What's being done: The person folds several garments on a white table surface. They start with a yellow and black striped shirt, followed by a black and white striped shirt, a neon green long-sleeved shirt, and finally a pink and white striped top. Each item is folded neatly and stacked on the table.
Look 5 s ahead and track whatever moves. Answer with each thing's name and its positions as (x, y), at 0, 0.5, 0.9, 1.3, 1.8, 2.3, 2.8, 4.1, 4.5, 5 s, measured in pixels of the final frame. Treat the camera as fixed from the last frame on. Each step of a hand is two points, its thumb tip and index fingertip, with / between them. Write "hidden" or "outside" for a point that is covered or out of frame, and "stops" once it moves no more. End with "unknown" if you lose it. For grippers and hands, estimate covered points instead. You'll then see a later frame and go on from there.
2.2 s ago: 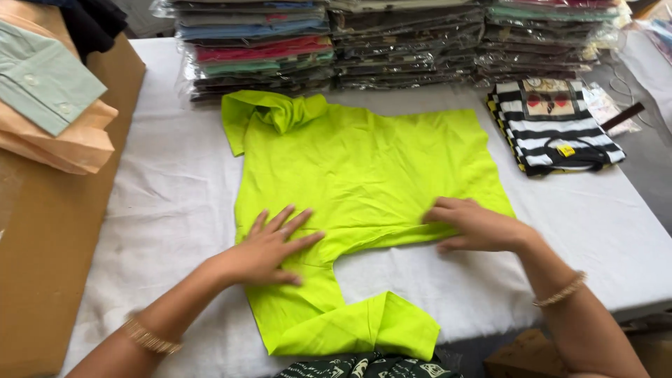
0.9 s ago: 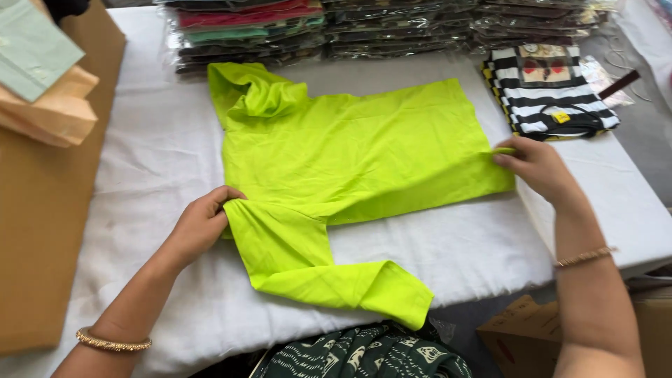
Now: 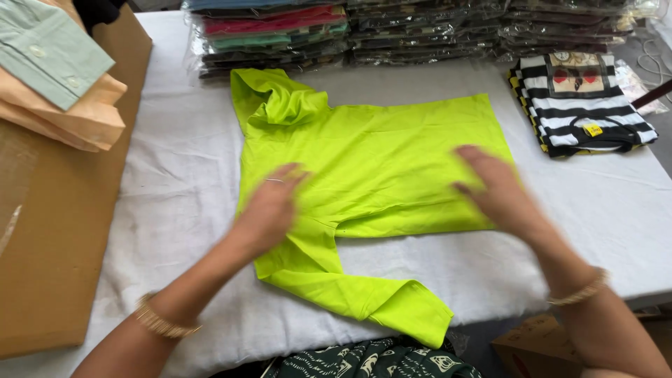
neon green long-sleeved shirt: (368, 176) (378, 174) (370, 178) (372, 179) (361, 161) (370, 187) (366, 184) (367, 180) stops
left hand: (296, 205)/(307, 173) (309, 158)/(295, 133) (279, 118)/(278, 99) (265, 106)/(248, 79) (261, 84)/(259, 71) (219, 134)/(226, 125) (292, 123)/(309, 117) (260, 143)/(253, 135) (245, 120)/(239, 118) (223, 122)/(211, 118)
right hand: (453, 185)/(457, 150) (464, 119)/(481, 97) (445, 110)/(448, 90) (474, 100)/(471, 92) (477, 89)/(475, 78) (511, 115)/(507, 109) (452, 141)/(451, 136) (484, 121)/(488, 110) (485, 115)/(492, 103) (445, 132)/(452, 97)

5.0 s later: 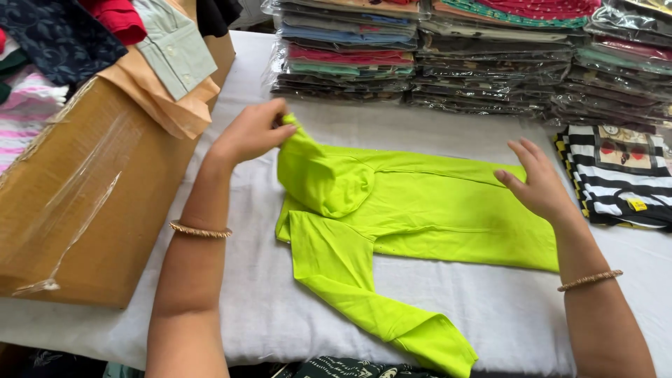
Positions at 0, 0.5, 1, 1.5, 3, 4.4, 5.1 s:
left hand: (295, 128)/(284, 123) (295, 149)/(306, 132) (304, 148)/(312, 137) (341, 165)/(345, 169) (293, 144)/(292, 125) (378, 281)/(400, 245) (374, 255)/(374, 222)
right hand: (496, 175)/(507, 143) (373, 237)/(362, 225) (503, 204)/(490, 199) (349, 377)/(316, 377) (502, 199)/(511, 178) (361, 85)/(363, 83) (481, 158)/(492, 138)

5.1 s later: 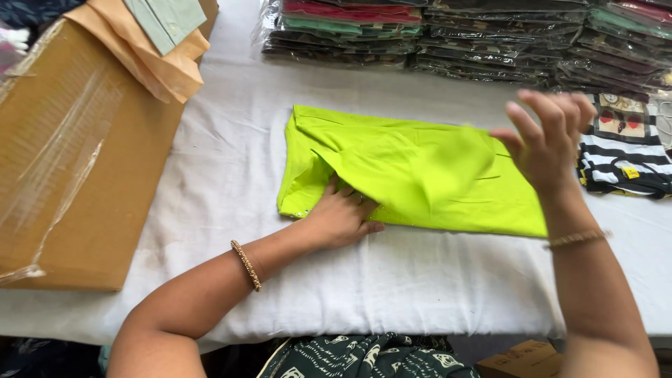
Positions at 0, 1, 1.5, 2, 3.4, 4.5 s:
neon green long-sleeved shirt: (415, 173) (413, 175) (417, 176) (424, 173) (409, 174) (391, 173)
left hand: (382, 227)/(379, 194) (369, 211)/(348, 178) (373, 211)/(366, 176) (413, 184)/(417, 170) (513, 247)/(514, 223) (484, 240)/(483, 224)
right hand: (496, 124)/(509, 103) (517, 184)/(506, 183) (505, 163)/(487, 154) (499, 160)/(501, 153) (513, 140)/(522, 125) (477, 118)/(472, 114)

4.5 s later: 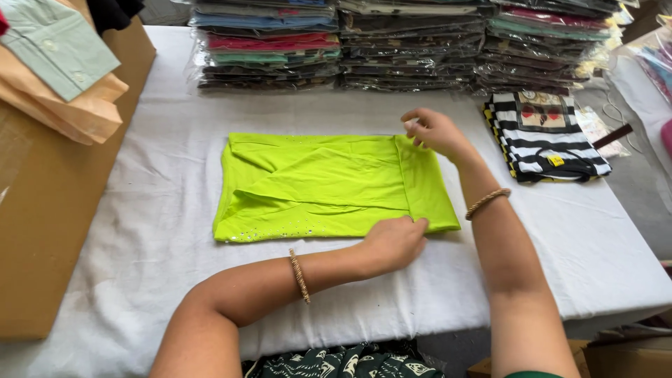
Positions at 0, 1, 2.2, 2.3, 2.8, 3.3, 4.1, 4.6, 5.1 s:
neon green long-sleeved shirt: (334, 187) (326, 179) (283, 173) (272, 157) (340, 113) (350, 168) (355, 170) (352, 161) (349, 168)
left hand: (422, 242)/(422, 227) (428, 209)/(423, 200) (217, 211)/(211, 199) (195, 180)/(189, 165) (268, 72)/(277, 55) (287, 144)/(297, 129) (347, 144)/(335, 118) (340, 165)/(332, 141) (303, 178)/(289, 157)
right hand: (405, 128)/(402, 124) (428, 124)/(422, 120) (256, 108)/(258, 97) (294, 85)/(299, 67) (404, 89)/(403, 76) (431, 148)/(421, 132) (364, 144)/(372, 121) (370, 177)/(373, 148) (394, 193)/(406, 186)

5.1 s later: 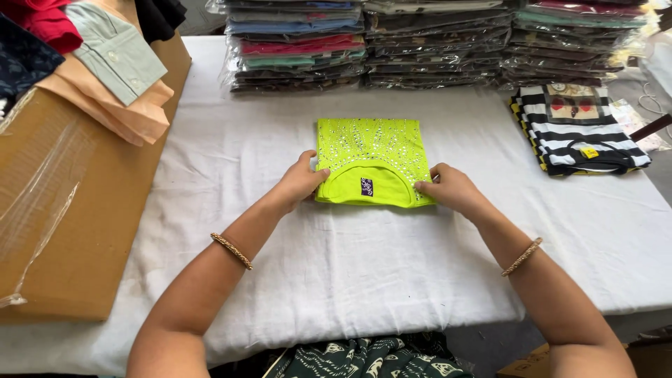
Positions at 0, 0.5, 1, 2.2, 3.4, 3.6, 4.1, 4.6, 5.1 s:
neon green long-sleeved shirt: (373, 162) (390, 154) (599, 86) (578, 125) stops
pink and white striped top: outside outside outside outside outside outside (352, 85) (357, 172) (341, 184)
left hand: (328, 172)/(315, 153) (343, 150)/(345, 135) (523, 92)/(534, 68) (516, 186)/(528, 151) outside outside (399, 47)/(389, 35) (297, 69)/(300, 63) (429, 328)/(459, 313)
right hand: (418, 185)/(430, 179) (433, 166)/(438, 142) (670, 77)/outside (624, 125)/(636, 116) (316, 332)/(273, 323) (306, 327)/(274, 310) (366, 131)/(417, 62) (507, 69)/(511, 55) (385, 224)/(362, 194)

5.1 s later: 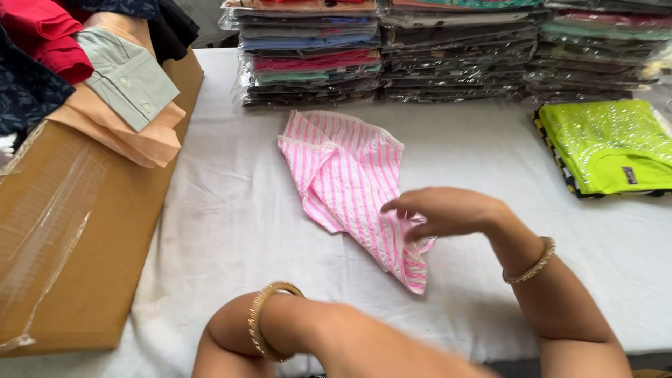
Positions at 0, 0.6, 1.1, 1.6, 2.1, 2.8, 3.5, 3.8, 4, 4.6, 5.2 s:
pink and white striped top: (355, 189) (426, 169) (445, 211) (358, 139) (414, 145) (409, 180) (400, 211) stops
left hand: (446, 376)/(481, 359) (382, 373)/(436, 304) (434, 178)/(421, 146) (268, 71)/(263, 64) (256, 56)/(259, 56) (282, 218)/(294, 215) (309, 159)/(300, 136) (253, 150)/(271, 135) (251, 141)/(249, 137) (336, 149)/(340, 127) (296, 154)/(296, 152)
right hand: (401, 233)/(378, 200) (461, 142)/(471, 129) (460, 140)/(488, 137) (520, 89)/(524, 84) (559, 78)/(562, 69) (516, 230)/(493, 215) (430, 143)/(435, 119) (456, 127)/(464, 108) (456, 127)/(465, 107) (455, 131)/(460, 113) (439, 130)/(442, 111)

